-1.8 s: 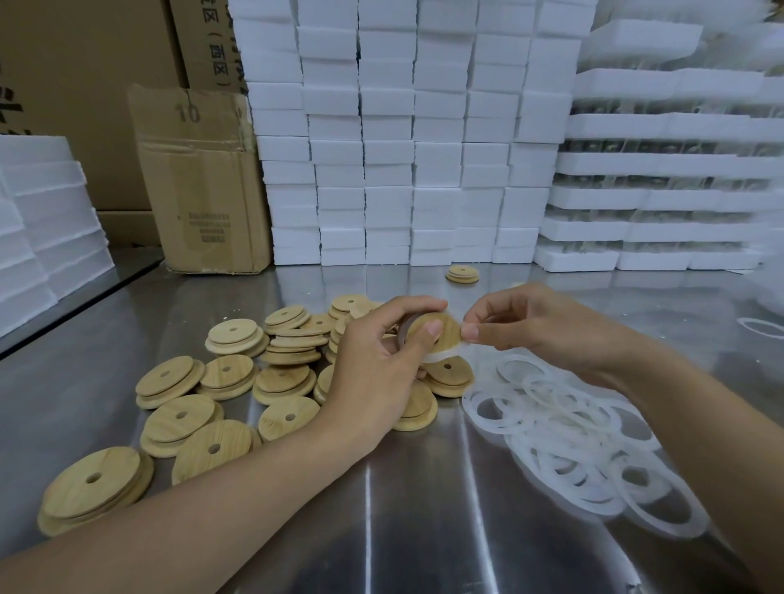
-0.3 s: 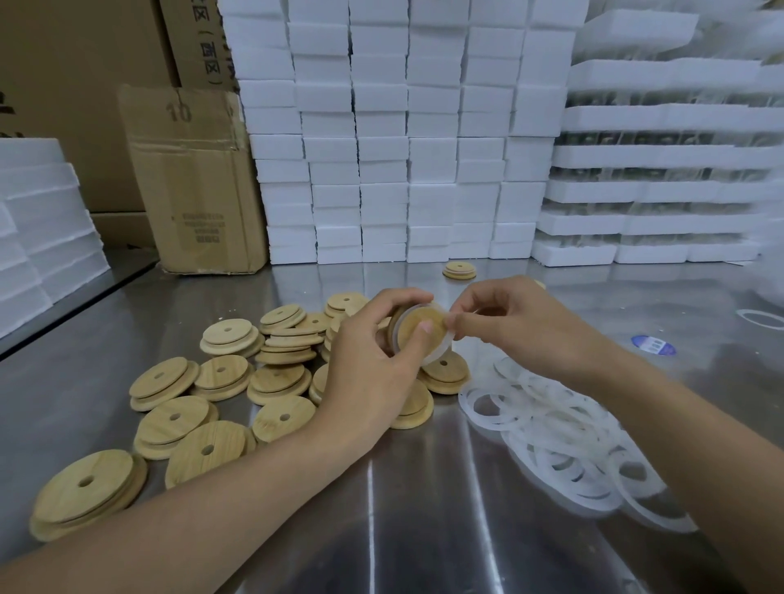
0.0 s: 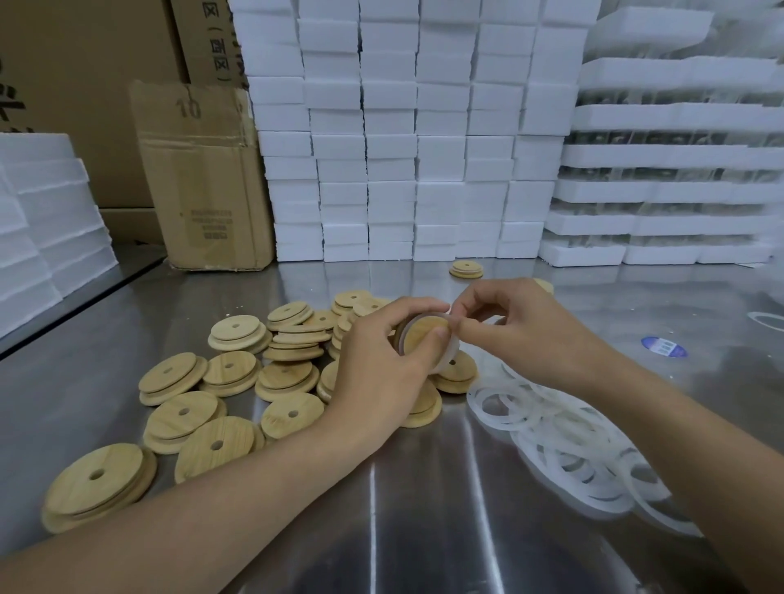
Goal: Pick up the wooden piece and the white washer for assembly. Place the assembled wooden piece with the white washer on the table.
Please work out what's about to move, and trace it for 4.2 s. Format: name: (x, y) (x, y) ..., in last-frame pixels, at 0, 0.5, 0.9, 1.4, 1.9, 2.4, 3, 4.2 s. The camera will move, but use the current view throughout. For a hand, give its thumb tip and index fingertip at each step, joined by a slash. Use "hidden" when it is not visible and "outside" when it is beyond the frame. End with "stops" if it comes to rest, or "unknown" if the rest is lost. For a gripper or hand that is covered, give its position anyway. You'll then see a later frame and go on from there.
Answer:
round wooden lid with hole: (426, 340) (419, 335) (437, 337) (435, 336) (429, 334) (416, 327) (473, 306) (415, 287)
translucent white ring washer: (429, 342) (420, 337) (435, 335) (433, 336) (428, 334) (415, 328) (472, 309) hidden
left hand: (442, 326)/(450, 307) (433, 319)/(432, 305) (436, 325)/(439, 306) (429, 323)/(435, 305) (424, 321)/(429, 306) (411, 312)/(414, 297) (422, 311)/(418, 260) (413, 327)/(436, 311)
right hand: (452, 324)/(455, 335) (447, 323)/(453, 340) (450, 311)/(454, 321) (465, 302)/(461, 321) (447, 313)/(436, 303) (445, 306)/(441, 334) (489, 302)/(506, 300) (516, 339)/(507, 328)

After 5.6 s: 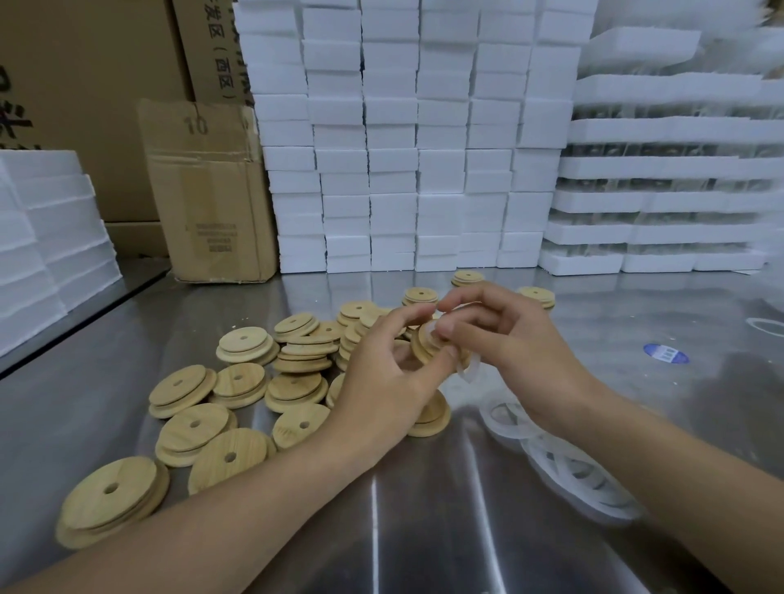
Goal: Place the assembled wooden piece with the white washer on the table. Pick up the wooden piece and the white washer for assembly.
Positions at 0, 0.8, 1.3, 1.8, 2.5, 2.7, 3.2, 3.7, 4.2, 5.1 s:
round wooden lid with hole: (439, 345) (433, 344) (426, 342) (413, 337) (423, 349) (423, 344) (417, 335) (426, 344) (409, 335) (420, 343)
translucent white ring washer: (456, 350) (432, 344) (429, 344) (417, 334) (431, 350) (431, 346) (424, 338) (432, 347) (418, 340) (424, 347)
left hand: (458, 345)/(441, 308) (422, 352)/(437, 313) (418, 333)/(432, 314) (394, 330)/(404, 306) (422, 329)/(422, 314) (419, 328)/(421, 311) (408, 321)/(419, 306) (428, 332)/(433, 315) (421, 323)/(429, 295) (407, 323)/(421, 294)
right hand: (444, 325)/(444, 311) (447, 319)/(442, 313) (453, 322)/(450, 328) (447, 321)/(446, 337) (451, 322)/(448, 333) (452, 320)/(449, 331) (449, 317)/(449, 324) (453, 323)/(449, 328) (439, 330)/(444, 334) (480, 299)/(471, 308)

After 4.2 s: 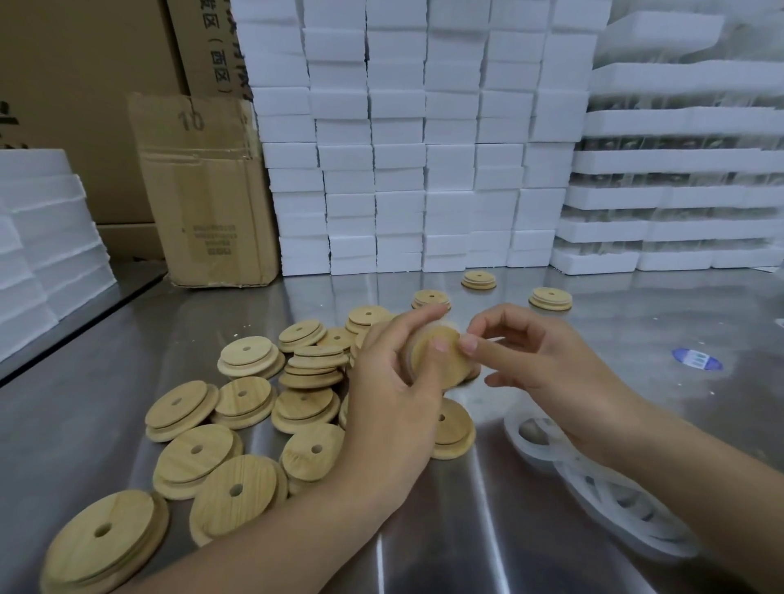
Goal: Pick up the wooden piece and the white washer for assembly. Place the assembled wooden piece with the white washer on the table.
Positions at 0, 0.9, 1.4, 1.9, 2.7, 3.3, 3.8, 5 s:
round wooden lid with hole: (441, 355) (453, 364) (444, 362) (454, 368) (544, 328) (462, 286) stops
round wooden lid with hole: (459, 365) (459, 365) (459, 365) (459, 365) (459, 365) (459, 365) (459, 365) (448, 337)
translucent white ring washer: (441, 354) (448, 361) (437, 357) (447, 362) (534, 329) hidden hidden hidden
left hand: (442, 334)/(452, 304) (427, 334)/(443, 302) (441, 339)/(454, 311) (446, 345)/(462, 318) (442, 349)/(460, 326) (445, 358)/(466, 337) (437, 366)/(470, 355) (442, 323)/(449, 348)
right hand: (463, 341)/(468, 346) (505, 306)/(495, 316) (463, 347)/(465, 339) (480, 324)/(471, 330) (541, 313)/(553, 308) (549, 353)/(525, 303) (500, 363)/(478, 329) (499, 385)/(497, 366)

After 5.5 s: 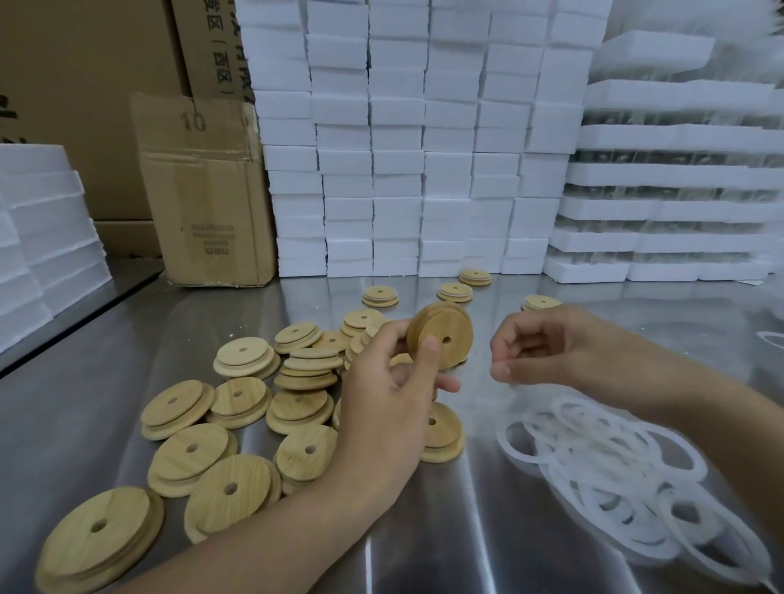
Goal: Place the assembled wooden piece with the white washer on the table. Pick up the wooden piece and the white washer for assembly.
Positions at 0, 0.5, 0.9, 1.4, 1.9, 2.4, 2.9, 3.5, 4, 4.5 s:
round wooden lid with hole: (441, 336) (438, 352) (451, 359) (463, 371) (471, 375) (452, 356) (459, 386) (441, 366) (452, 382) (440, 368)
translucent white ring washer: hidden (460, 370) (463, 365) (462, 372) (469, 368) (451, 352) (462, 383) (443, 365) (453, 376) (438, 366)
left hand: (430, 332)/(441, 334) (423, 337)/(433, 303) (450, 352)/(446, 313) (449, 348)/(467, 323) (458, 355)/(468, 319) (431, 336)/(440, 305) (448, 349)/(461, 341) (427, 335)/(433, 327) (450, 349)/(456, 336) (440, 340)/(441, 326)
right hand: (493, 371)/(496, 367) (466, 347)/(467, 341) (462, 344)/(467, 338) (462, 341)/(469, 336) (472, 333)/(476, 329) (476, 332)/(478, 326) (463, 348)/(459, 353) (467, 348)/(468, 358) (478, 346)/(474, 359) (463, 365)/(468, 373)

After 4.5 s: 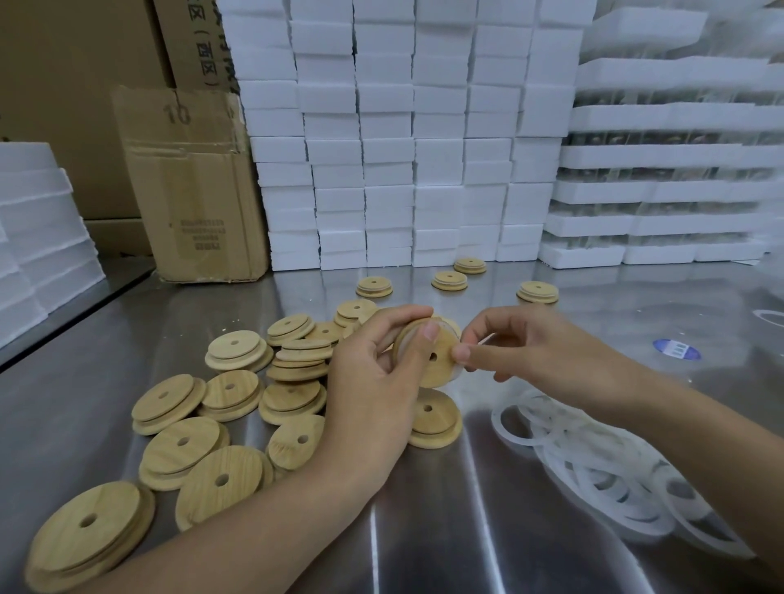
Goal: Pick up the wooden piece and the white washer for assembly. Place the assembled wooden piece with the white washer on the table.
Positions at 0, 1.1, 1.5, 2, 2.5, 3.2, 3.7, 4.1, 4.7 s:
round wooden lid with hole: (430, 353) (442, 361) (429, 355) (523, 338) (479, 323) (401, 264) stops
round wooden lid with hole: (431, 419) (431, 419) (431, 419) (431, 419) (431, 419) (431, 419) (449, 417) (462, 417) (460, 364)
translucent white ring washer: (430, 352) (442, 359) (429, 355) (523, 340) hidden hidden hidden hidden hidden
left hand: (431, 326)/(431, 312) (430, 339)/(439, 332) (419, 329)/(427, 323) (413, 321)/(434, 326) (415, 324)/(438, 328) (439, 358)/(453, 351) (471, 435)/(466, 396) (490, 437)/(474, 380) (440, 325)/(451, 356)
right hand: (454, 350)/(461, 358) (454, 352)/(450, 327) (449, 360)/(464, 370) (536, 326)/(546, 320) (528, 346)/(520, 296) (519, 349)/(508, 345) (502, 410)/(497, 399) (501, 308)/(506, 307) (503, 279)/(509, 269)

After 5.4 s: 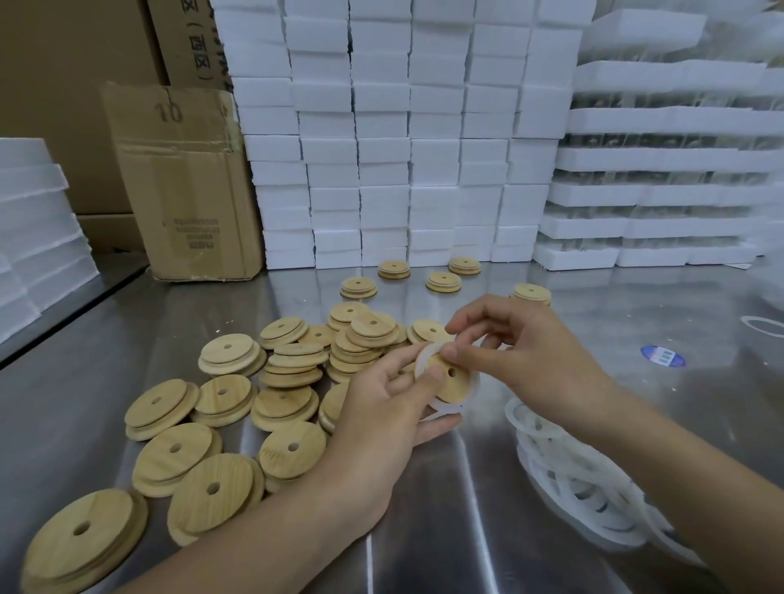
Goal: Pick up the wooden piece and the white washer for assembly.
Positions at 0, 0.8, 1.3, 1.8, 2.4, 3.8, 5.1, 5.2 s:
round wooden lid with hole: (447, 376) (443, 369) (438, 381) (427, 374) (443, 390) (442, 381) (440, 272) (440, 272)
translucent white ring washer: (445, 378) (442, 360) (436, 379) (428, 373) (443, 392) (443, 382) hidden hidden
left hand: (439, 363)/(447, 340) (420, 355)/(435, 333) (427, 359)/(439, 342) (414, 352)/(419, 337) (427, 358)/(434, 346) (436, 363)/(432, 343) (425, 370)/(441, 356) (427, 372)/(445, 361)
right hand: (443, 349)/(452, 336) (462, 332)/(461, 339) (450, 347)/(451, 355) (451, 365)/(458, 375) (461, 358)/(461, 372) (459, 346)/(461, 360) (503, 340)/(501, 322) (507, 346)/(500, 337)

